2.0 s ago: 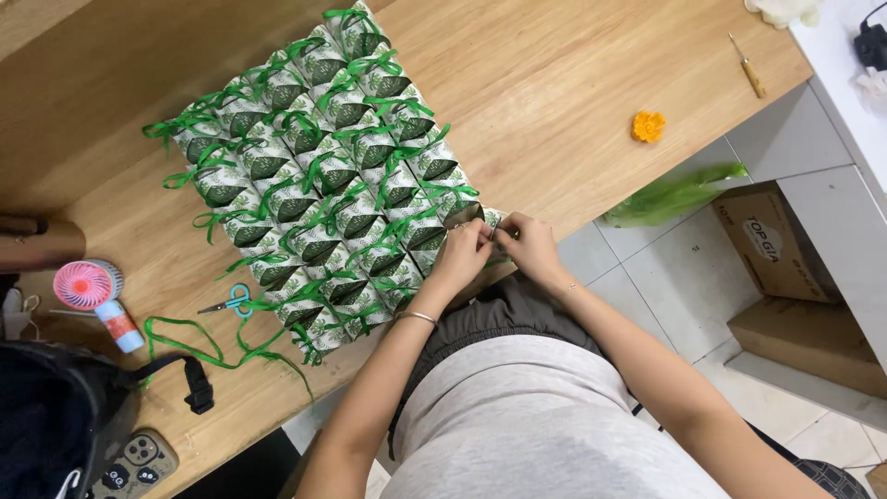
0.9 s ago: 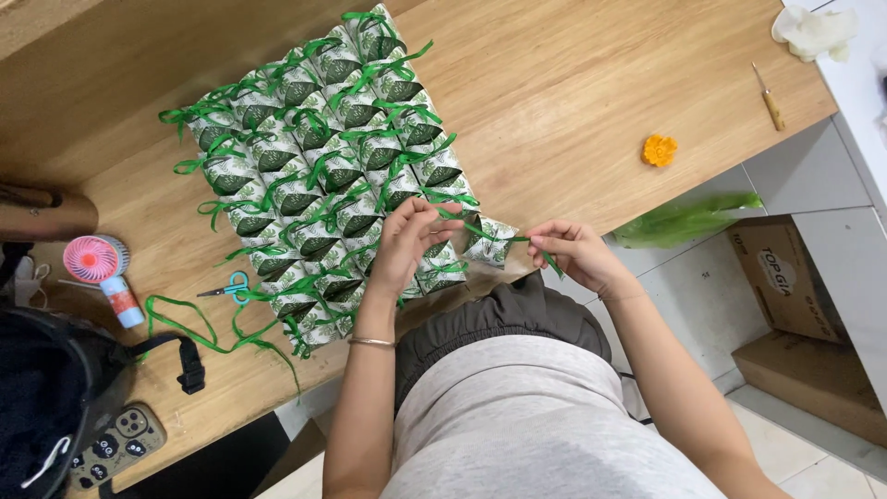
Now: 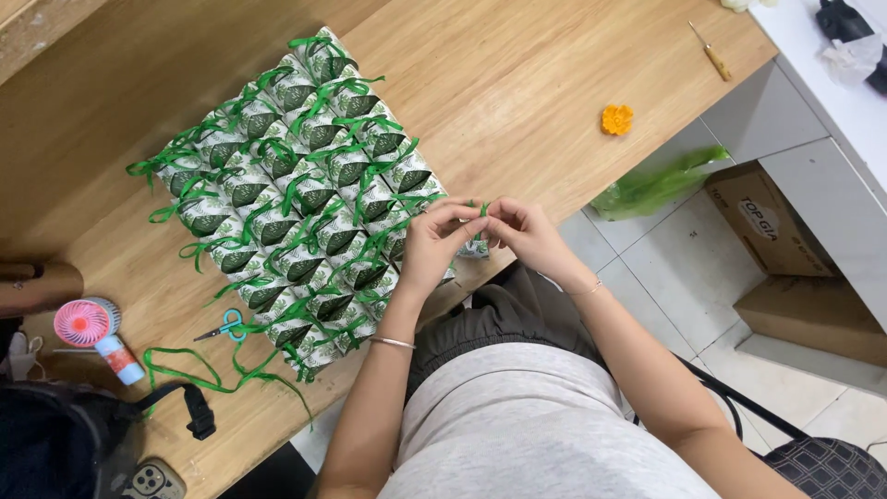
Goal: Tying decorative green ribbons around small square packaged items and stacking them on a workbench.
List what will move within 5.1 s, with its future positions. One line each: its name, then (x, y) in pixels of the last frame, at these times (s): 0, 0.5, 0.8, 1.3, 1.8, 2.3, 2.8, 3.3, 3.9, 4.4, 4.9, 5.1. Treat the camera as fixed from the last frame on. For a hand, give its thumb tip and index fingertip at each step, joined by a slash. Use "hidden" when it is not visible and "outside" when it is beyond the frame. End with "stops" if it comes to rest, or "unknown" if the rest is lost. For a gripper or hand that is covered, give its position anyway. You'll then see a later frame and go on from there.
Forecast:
small green-and-white patterned gift box: (474, 236) (470, 230) (471, 230) (485, 230) (490, 224) (514, 202) (513, 199) (523, 204) stops
green ribbon: (482, 211) (458, 231) (472, 229) (479, 219) (490, 228) (512, 201) (517, 206) (529, 204) (516, 194) stops
left hand: (480, 223)/(479, 218) (464, 241)/(453, 222) (466, 238)/(456, 228) (479, 217)/(465, 210) (405, 246)/(389, 245) (431, 248)/(424, 248) (511, 213)/(498, 202) (506, 205)/(506, 214) (511, 203)/(510, 196) (520, 200)/(519, 195) (514, 196)/(508, 191) (514, 199)/(506, 189)
right hand: (485, 220)/(482, 228) (474, 249)/(461, 233) (477, 241)/(473, 233) (497, 223)/(497, 223) (574, 212)/(579, 213) (597, 155)/(607, 155) (532, 216)/(526, 198) (557, 201)/(561, 207) (522, 193)/(517, 187) (523, 196)/(521, 191) (520, 200)/(517, 187) (521, 192)/(517, 193)

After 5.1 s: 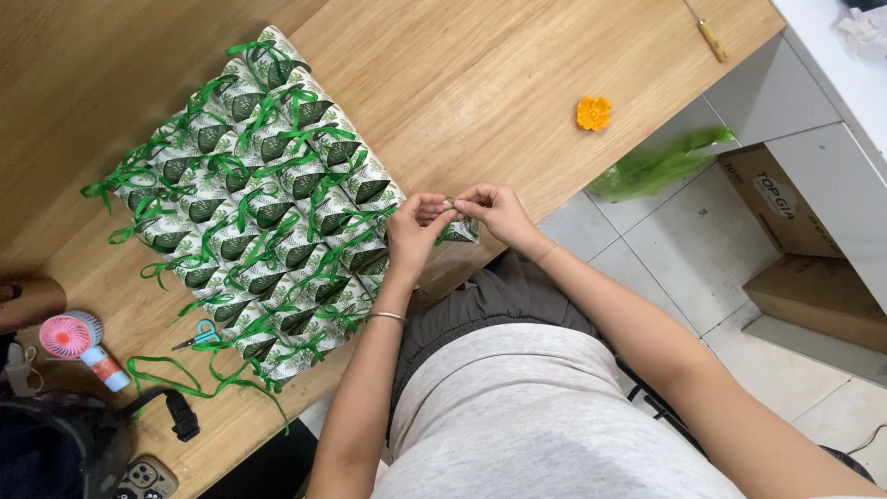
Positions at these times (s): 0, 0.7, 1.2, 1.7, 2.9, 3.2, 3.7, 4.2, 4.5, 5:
small green-and-white patterned gift box: (459, 223) (456, 227) (451, 227) (453, 226) (450, 223) (447, 226) (458, 231) (454, 241) (452, 239) (428, 254)
green ribbon: (450, 211) (453, 216) (445, 219) (449, 222) (452, 226) (447, 225) (460, 232) (461, 238) (447, 238) (426, 258)
left hand: (450, 212)/(443, 201) (446, 218)/(447, 213) (439, 211)/(436, 207) (439, 213)/(431, 206) (447, 228)/(443, 219) (455, 230)/(430, 215) (483, 249)/(445, 241) (484, 246)/(452, 251) (476, 282)/(457, 281) (441, 294)/(425, 283)
right hand: (459, 204)/(456, 204) (455, 204)/(452, 203) (452, 209)/(452, 206) (452, 210)/(453, 207) (449, 215)/(453, 221) (447, 218)/(453, 223) (443, 213)/(449, 212) (428, 222)/(431, 216) (453, 249)/(455, 225) (441, 254)/(436, 246)

